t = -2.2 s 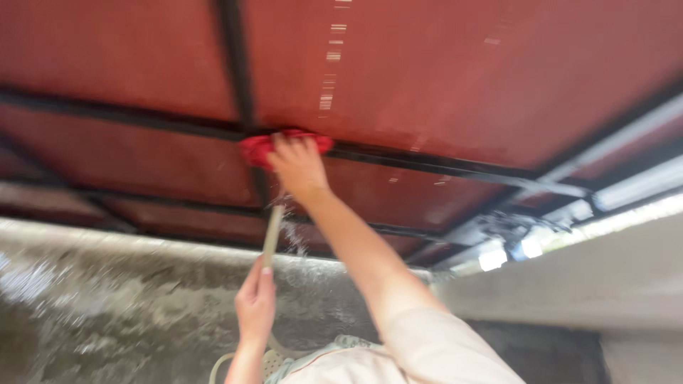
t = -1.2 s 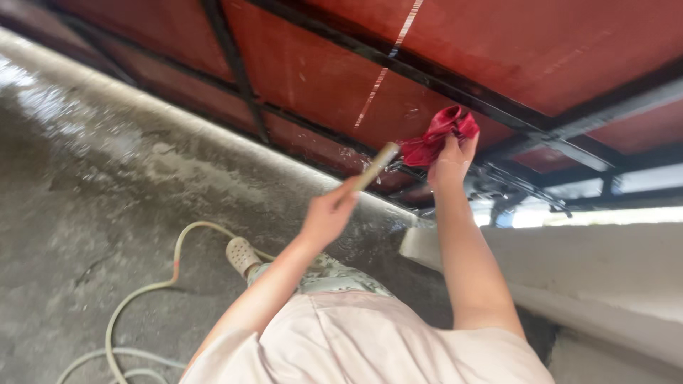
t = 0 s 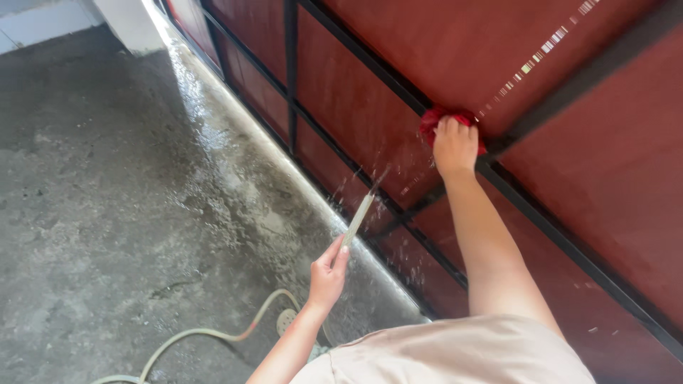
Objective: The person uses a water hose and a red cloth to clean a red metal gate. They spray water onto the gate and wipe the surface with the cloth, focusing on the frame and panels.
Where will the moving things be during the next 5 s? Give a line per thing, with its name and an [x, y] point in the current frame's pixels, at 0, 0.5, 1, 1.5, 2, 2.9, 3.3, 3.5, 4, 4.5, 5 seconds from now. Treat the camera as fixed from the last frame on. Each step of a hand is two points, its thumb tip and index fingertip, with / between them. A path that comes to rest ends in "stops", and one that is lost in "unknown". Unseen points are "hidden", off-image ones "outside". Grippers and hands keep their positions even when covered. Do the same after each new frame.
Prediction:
red cloth: [448, 121] [404, 81] [331, 45] [363, 68] [415, 114] [429, 125] [501, 211] [487, 208] [370, 89] [315, 109] [301, 125]
pale green water hose: [356, 222] [335, 153] [307, 107] [314, 118] [328, 117] [376, 149] [414, 177] [393, 173] [317, 160] [315, 166] [302, 146]
left hand: [346, 248]/[343, 234] [324, 175]/[320, 161] [299, 133]/[294, 119] [305, 138]/[302, 128] [319, 142]/[315, 128] [358, 168]/[360, 155] [391, 191]/[397, 179] [374, 189]/[380, 178] [305, 183]/[304, 171] [306, 189]/[302, 179] [296, 165]/[290, 158]
right hand: [437, 130]/[446, 113] [401, 96]/[403, 73] [326, 57]/[329, 38] [365, 88]/[360, 60] [406, 127]/[407, 105] [421, 143]/[422, 117] [488, 218]/[501, 202] [469, 208]/[483, 196] [359, 107]/[358, 81] [327, 111]/[318, 96] [307, 107]/[306, 103]

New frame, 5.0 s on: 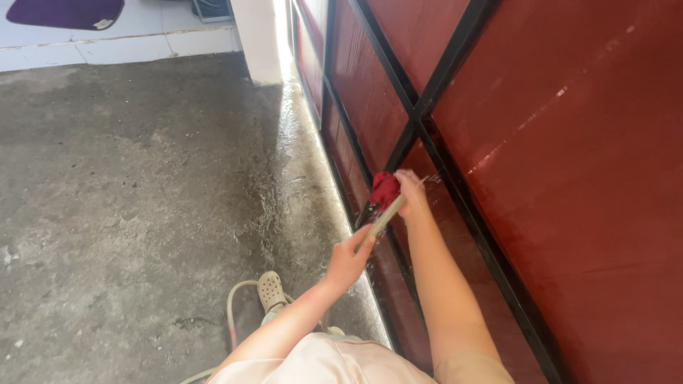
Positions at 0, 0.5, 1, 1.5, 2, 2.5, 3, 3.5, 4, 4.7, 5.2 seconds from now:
red cloth: [385, 189] [423, 101] [402, 56] [362, 1] outside outside outside outside outside outside [305, 43]
pale green water hose: [384, 219] [342, 161] [294, 93] [303, 56] outside outside outside outside outside outside [313, 22]
left hand: [372, 238]/[368, 226] [328, 181]/[330, 172] [283, 118]/[282, 107] [291, 74]/[290, 66] [302, 3]/outside outside outside outside outside outside [304, 31]/[307, 33]
right hand: [398, 174]/[398, 169] [412, 116]/[422, 93] [391, 73]/[399, 53] [352, 13]/outside outside outside outside outside outside outside [305, 17]/[323, 19]

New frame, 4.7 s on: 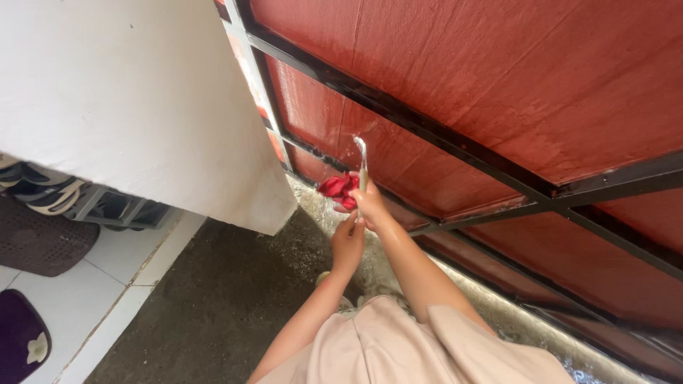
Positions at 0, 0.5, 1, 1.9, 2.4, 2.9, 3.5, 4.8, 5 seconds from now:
red cloth: [340, 191] [391, 228] [389, 190] [300, 151] [424, 214] [452, 221] [318, 156] [584, 181] [594, 177]
pale green water hose: [362, 190] [429, 226] [426, 219] [416, 240] [522, 309] [509, 303] [367, 218] [538, 285] [549, 304]
left hand: [358, 221]/[354, 212] [378, 216]/[381, 214] [391, 192]/[382, 186] [307, 140]/[303, 137] [434, 229]/[433, 223] [447, 224]/[448, 210] [329, 153]/[324, 150] [588, 204]/[591, 192] [591, 198]/[604, 186]
right hand: [350, 195]/[349, 177] [419, 230]/[429, 210] [421, 219]/[421, 197] [409, 241]/[408, 220] [516, 313]/[516, 290] [502, 304]/[504, 283] [361, 222]/[358, 204] [529, 281]/[549, 264] [541, 301]/[559, 285]

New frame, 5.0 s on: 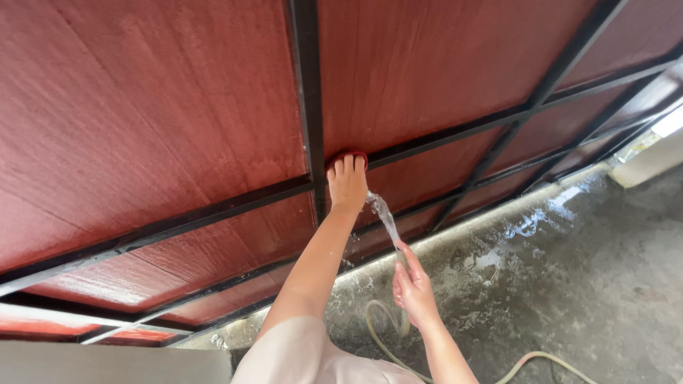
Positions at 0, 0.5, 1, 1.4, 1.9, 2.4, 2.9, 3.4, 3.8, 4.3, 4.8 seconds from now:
red cloth: [350, 157] [301, 153] [289, 151] [285, 177] [98, 241] [141, 225] [247, 194] [116, 247] outside [147, 236] [328, 181]
pale green water hose: [402, 261] [381, 259] [367, 264] [333, 257] [232, 293] [299, 251] [312, 226] [209, 299] [233, 300] [394, 300] [475, 304]
left hand: [362, 169]/[359, 157] [309, 165]/[304, 154] [295, 167]/[297, 158] [297, 190]/[295, 185] [118, 254]/[101, 243] [178, 237]/[150, 230] [266, 215]/[259, 198] [144, 262]/[131, 255] [15, 288]/outside [166, 262]/[162, 262] [325, 195]/[324, 184]
right hand: [396, 266]/[397, 242] [375, 264]/[372, 241] [362, 271]/[356, 248] [329, 265]/[323, 237] [225, 302]/[217, 277] [294, 254]/[294, 228] [305, 229]/[307, 206] [202, 308]/[188, 280] [227, 307]/[224, 282] [388, 297]/[391, 275] [470, 307]/[474, 284]

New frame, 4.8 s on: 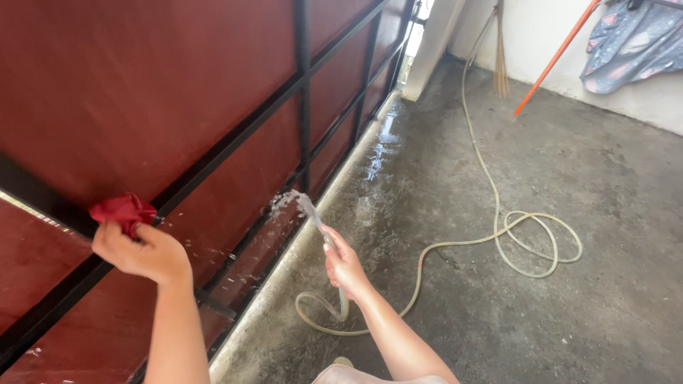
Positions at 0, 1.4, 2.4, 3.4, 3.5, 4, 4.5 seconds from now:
red cloth: [125, 212] [303, 87] [148, 205] [320, 83] [326, 73] [338, 56] [335, 41]
pale green water hose: [329, 241] [335, 157] [341, 123] [385, 75] [384, 71] [388, 62] [413, 48]
left hand: [132, 228]/[120, 217] [314, 101]/[310, 87] [172, 211]/[163, 203] [334, 85]/[332, 75] [339, 78]/[338, 67] [350, 64]/[347, 51] [349, 47]/[348, 43]
right hand: [325, 246]/[321, 226] [330, 160]/[329, 146] [336, 123]/[328, 109] [380, 73]/[374, 65] [379, 70]/[374, 62] [382, 61]/[382, 48] [408, 47]/[406, 35]

